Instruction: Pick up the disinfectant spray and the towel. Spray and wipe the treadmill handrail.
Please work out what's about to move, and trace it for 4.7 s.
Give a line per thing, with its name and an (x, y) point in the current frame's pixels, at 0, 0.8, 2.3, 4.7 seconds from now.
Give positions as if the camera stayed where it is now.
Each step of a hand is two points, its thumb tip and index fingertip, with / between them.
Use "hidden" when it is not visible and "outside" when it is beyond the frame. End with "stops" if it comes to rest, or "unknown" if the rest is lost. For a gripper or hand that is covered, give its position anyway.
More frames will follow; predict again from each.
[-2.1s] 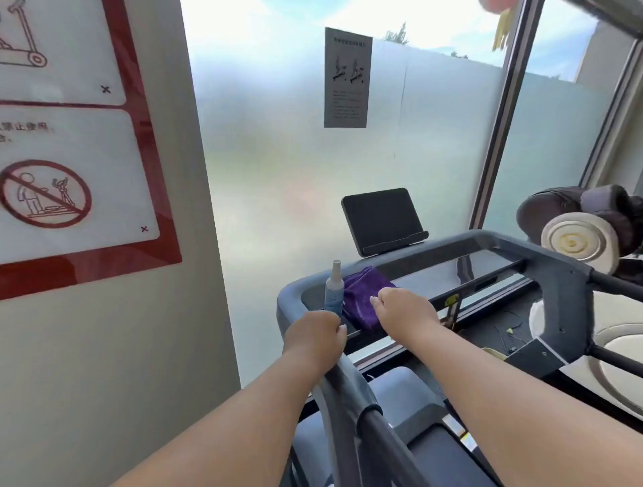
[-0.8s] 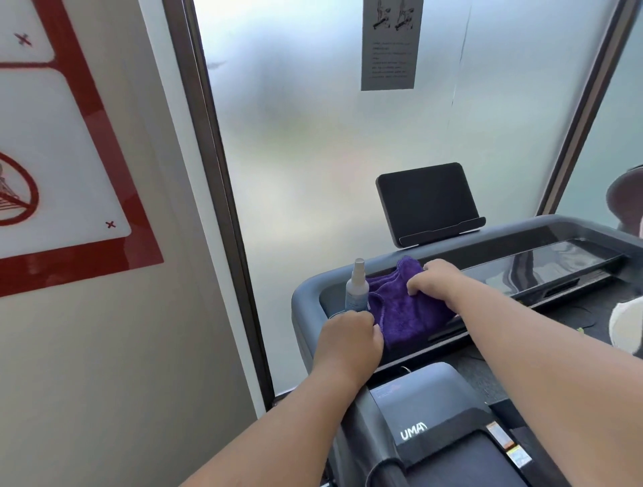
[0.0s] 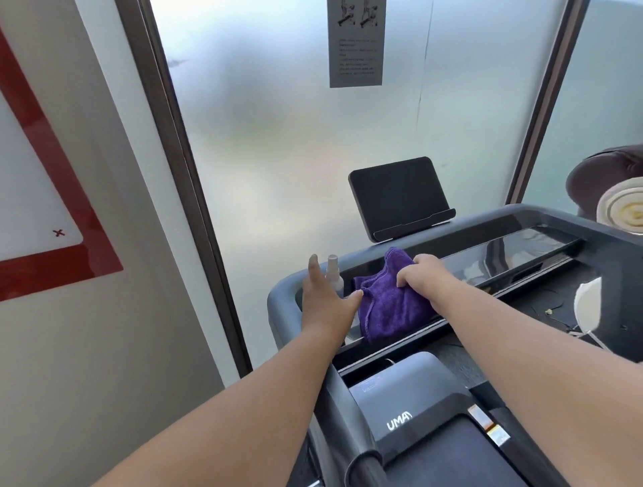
white and blue spray bottle: (335, 279) (347, 285) (359, 286) (373, 354)
purple towel: (392, 298) (393, 278) (335, 287) (344, 298)
left hand: (363, 290)/(317, 255) (366, 289)/(353, 284) (361, 274)/(365, 277) (343, 292)/(357, 305)
right hand: (400, 284)/(404, 276) (399, 265)/(403, 257) (360, 257)/(353, 264) (371, 285)/(360, 272)

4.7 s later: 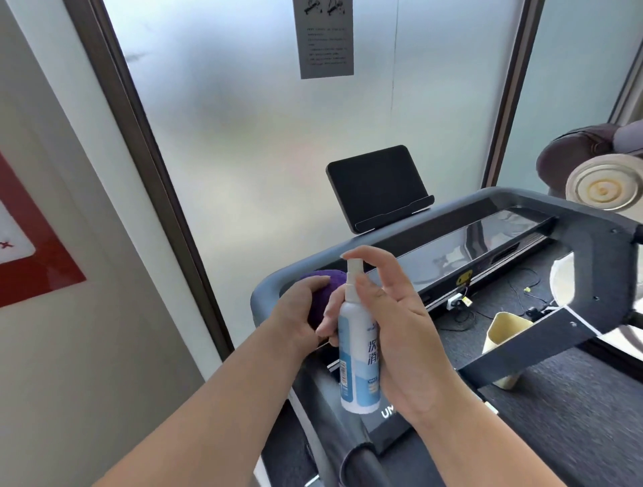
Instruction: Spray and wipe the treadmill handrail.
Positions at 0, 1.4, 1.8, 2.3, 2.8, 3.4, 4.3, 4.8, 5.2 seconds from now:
white and blue spray bottle: (359, 346) (292, 333) (293, 329) (295, 322) (287, 326) (283, 328) (307, 345) (334, 344) (288, 293)
purple towel: (328, 291) (267, 305) (267, 300) (270, 300) (258, 312) (257, 315) (259, 330) (249, 349) (231, 391)
left hand: (327, 285)/(342, 297) (261, 294)/(259, 284) (266, 288)/(263, 278) (264, 290)/(263, 278) (246, 306)/(246, 292) (250, 303)/(251, 298) (259, 316)/(253, 318) (246, 349)/(245, 337) (220, 398)/(232, 382)
right hand: (352, 275)/(340, 263) (293, 269)/(294, 276) (297, 264)/(289, 268) (304, 260)/(298, 269) (291, 263)/(295, 270) (296, 266)/(283, 271) (291, 297)/(301, 260) (302, 314)/(319, 275) (288, 298)/(267, 268)

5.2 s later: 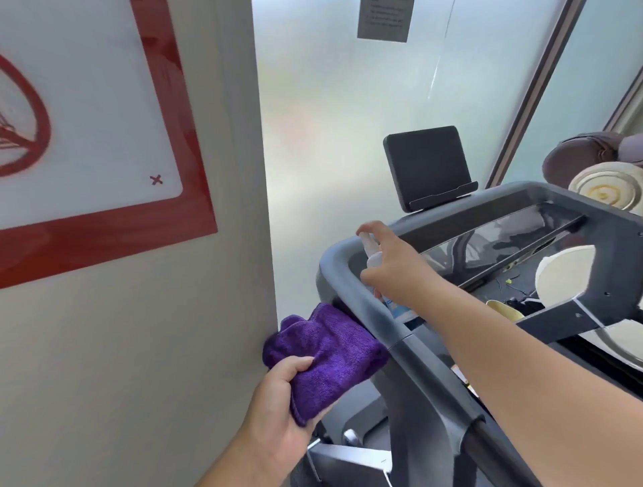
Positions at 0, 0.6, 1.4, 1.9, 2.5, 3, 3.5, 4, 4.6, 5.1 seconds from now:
white and blue spray bottle: (380, 266) (375, 265) (415, 292) (443, 325) (470, 347) (500, 366) (493, 367) (497, 356) (474, 339) (483, 363)
purple towel: (327, 359) (325, 352) (325, 352) (324, 348) (329, 275) (373, 264) (378, 301) (408, 341) (366, 272) (354, 272)
left hand: (320, 366)/(323, 351) (321, 352)/(325, 337) (322, 350)/(321, 333) (325, 345)/(323, 329) (327, 285)/(327, 241) (360, 270)/(372, 221) (383, 329)/(381, 294) (454, 392)/(437, 340) (375, 261)/(371, 259) (381, 273)/(375, 287)
right hand: (379, 271)/(357, 238) (377, 270)/(356, 238) (412, 297)/(394, 256) (430, 321)/(418, 274) (447, 331)/(445, 274) (465, 342)/(471, 282) (454, 345)/(461, 284) (458, 331)/(472, 268) (436, 313)/(453, 257) (453, 332)/(474, 279)

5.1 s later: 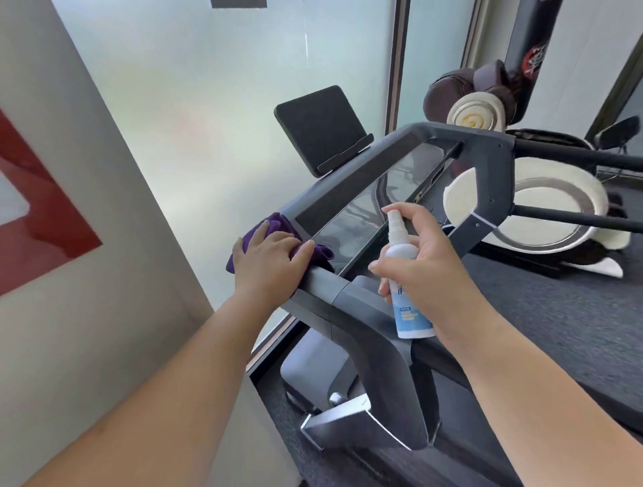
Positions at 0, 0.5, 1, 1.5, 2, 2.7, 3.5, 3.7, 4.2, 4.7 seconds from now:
white and blue spray bottle: (406, 281) (521, 309) (603, 358) (538, 334) (528, 340) outside outside outside outside hidden
purple towel: (281, 246) (344, 281) (461, 355) (384, 316) (326, 278) (474, 372) (497, 388) stops
left hand: (306, 238)/(307, 254) (388, 270)/(374, 286) (504, 333)/(472, 329) (378, 268)/(373, 294) (312, 246)/(318, 271) (495, 349)/(484, 359) (543, 359)/(508, 378) (539, 361)/(509, 379) (537, 367)/(510, 379) (539, 367)/(504, 372)
right hand: (377, 265)/(380, 213) (479, 293)/(491, 234) (547, 340)/(555, 273) (490, 312)/(499, 249) (485, 315)/(499, 256) outside outside outside outside outside

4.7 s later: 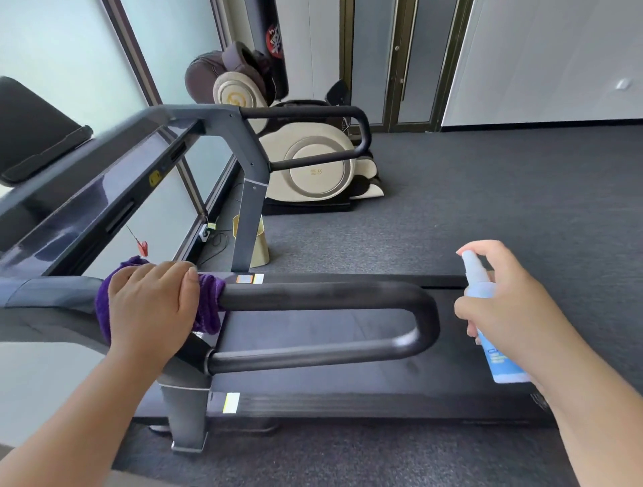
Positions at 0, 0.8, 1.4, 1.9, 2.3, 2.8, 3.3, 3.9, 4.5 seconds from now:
white and blue spray bottle: (490, 319) (498, 318) (565, 327) (621, 328) (561, 314) (430, 300) (391, 298) (584, 293) outside
purple towel: (166, 299) (170, 303) (357, 297) (402, 297) (399, 303) (233, 303) (183, 304) (291, 302) (409, 301)
left hand: (182, 269)/(186, 286) (187, 265)/(194, 293) (386, 266)/(380, 294) (466, 304)/(441, 314) (419, 264)/(388, 290) (224, 271)/(210, 288) (161, 265)/(152, 290) (285, 253)/(264, 293) (450, 272)/(413, 289)
right hand: (470, 308)/(454, 256) (470, 310)/(461, 253) (527, 315)/(521, 256) (576, 313)/(574, 254) (520, 301)/(518, 240) (398, 291)/(384, 231) (364, 284)/(354, 224) (539, 276)/(541, 214) (601, 301)/(610, 240)

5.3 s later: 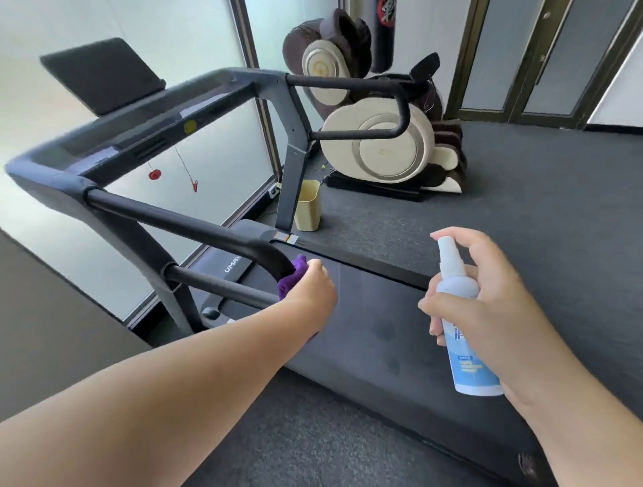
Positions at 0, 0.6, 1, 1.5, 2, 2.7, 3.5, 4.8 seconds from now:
white and blue spray bottle: (465, 323) (439, 316) (322, 276) (214, 249) (212, 272) (137, 312) (146, 279) (142, 278)
purple towel: (295, 281) (270, 261) (206, 236) (139, 215) (140, 212) (132, 210) (62, 236) (58, 268)
left hand: (308, 311)/(304, 306) (272, 217)/(259, 239) (196, 199)/(186, 218) (124, 178)/(119, 199) (121, 180)/(140, 189) (82, 185)/(82, 192) (29, 228)/(51, 220) (45, 258)/(68, 252)
right hand: (431, 302)/(427, 239) (402, 299)/(394, 234) (302, 265)/(292, 206) (213, 241)/(201, 188) (205, 263)/(190, 206) (131, 305)/(125, 262) (142, 264)/(160, 239) (142, 267)/(156, 245)

